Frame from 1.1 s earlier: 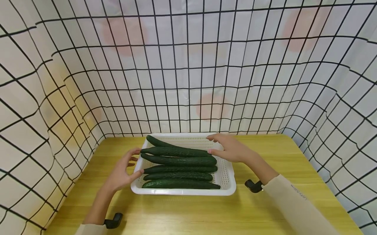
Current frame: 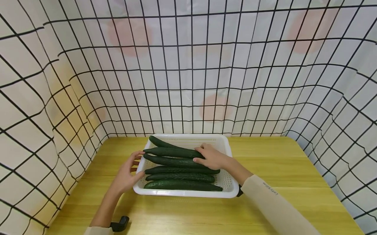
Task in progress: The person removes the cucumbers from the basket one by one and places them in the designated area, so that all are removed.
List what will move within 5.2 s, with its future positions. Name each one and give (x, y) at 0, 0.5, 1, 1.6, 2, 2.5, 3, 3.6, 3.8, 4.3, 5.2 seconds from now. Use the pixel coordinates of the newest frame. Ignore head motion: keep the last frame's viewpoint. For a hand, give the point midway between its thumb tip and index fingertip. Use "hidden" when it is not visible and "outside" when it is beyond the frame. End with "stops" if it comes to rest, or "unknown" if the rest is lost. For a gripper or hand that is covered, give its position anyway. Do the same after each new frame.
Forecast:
dark green cucumber: (179, 153) (179, 152) (180, 148) (190, 139) (217, 135) (247, 139) (260, 146) (259, 150) stops
right hand: (197, 154) (194, 154) (196, 148) (210, 142) (235, 137) (258, 141) (272, 148) (265, 149) (264, 149) (264, 148) (230, 139)

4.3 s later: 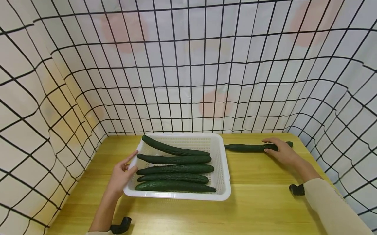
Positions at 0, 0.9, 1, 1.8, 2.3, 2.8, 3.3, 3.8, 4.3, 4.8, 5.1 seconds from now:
dark green cucumber: (174, 160) (174, 160) (174, 160) (174, 160) (171, 159) (172, 160) (172, 158) (174, 154) (188, 146) (214, 142) (232, 142)
right hand: (265, 145) (231, 137) (223, 138) (191, 153) (189, 159) (188, 160) (186, 156) (191, 151) (206, 144) (230, 141) (246, 142)

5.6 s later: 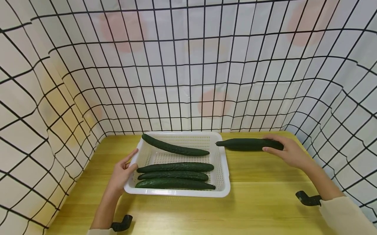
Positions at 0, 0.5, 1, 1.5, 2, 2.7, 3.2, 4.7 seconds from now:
dark green cucumber: (253, 144) (261, 148) (259, 152) stops
right hand: (265, 144) (273, 150) (265, 152) (262, 151) (260, 148) (239, 138) (215, 139) (191, 151)

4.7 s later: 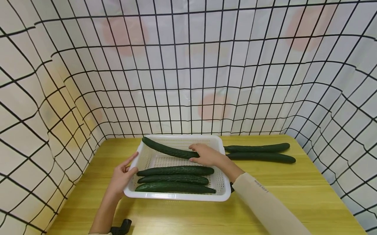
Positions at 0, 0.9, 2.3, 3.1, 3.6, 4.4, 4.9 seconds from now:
curved dark green cucumber: (174, 152) (176, 154) (176, 143) (211, 143) (238, 147) (266, 154) (266, 160)
right hand: (192, 153) (191, 158) (190, 143) (226, 143) (252, 147) (283, 153) (277, 160)

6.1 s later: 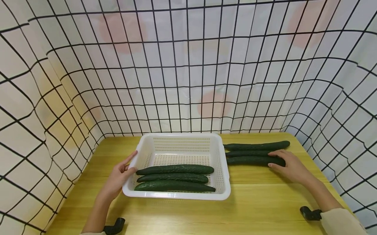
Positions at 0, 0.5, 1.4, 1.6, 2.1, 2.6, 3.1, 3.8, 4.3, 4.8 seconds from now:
thick dark green cucumber: (175, 169) (175, 169) (175, 169) (175, 169) (175, 169) (175, 169) (174, 166) (174, 158) (179, 154) (198, 150)
right hand: (271, 159) (255, 150) (200, 153) (194, 153) (186, 161) (188, 168) (188, 167) (188, 157) (194, 153) (214, 150)

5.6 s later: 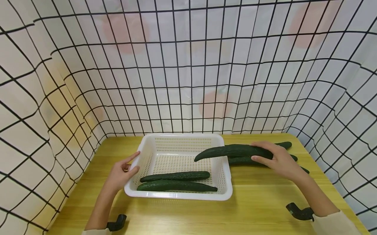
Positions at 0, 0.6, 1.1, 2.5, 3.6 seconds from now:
thick dark green cucumber: (237, 150) (264, 154) (270, 158) (269, 169) (273, 171)
right hand: (253, 151) (282, 155) (287, 161) (278, 165) (239, 152)

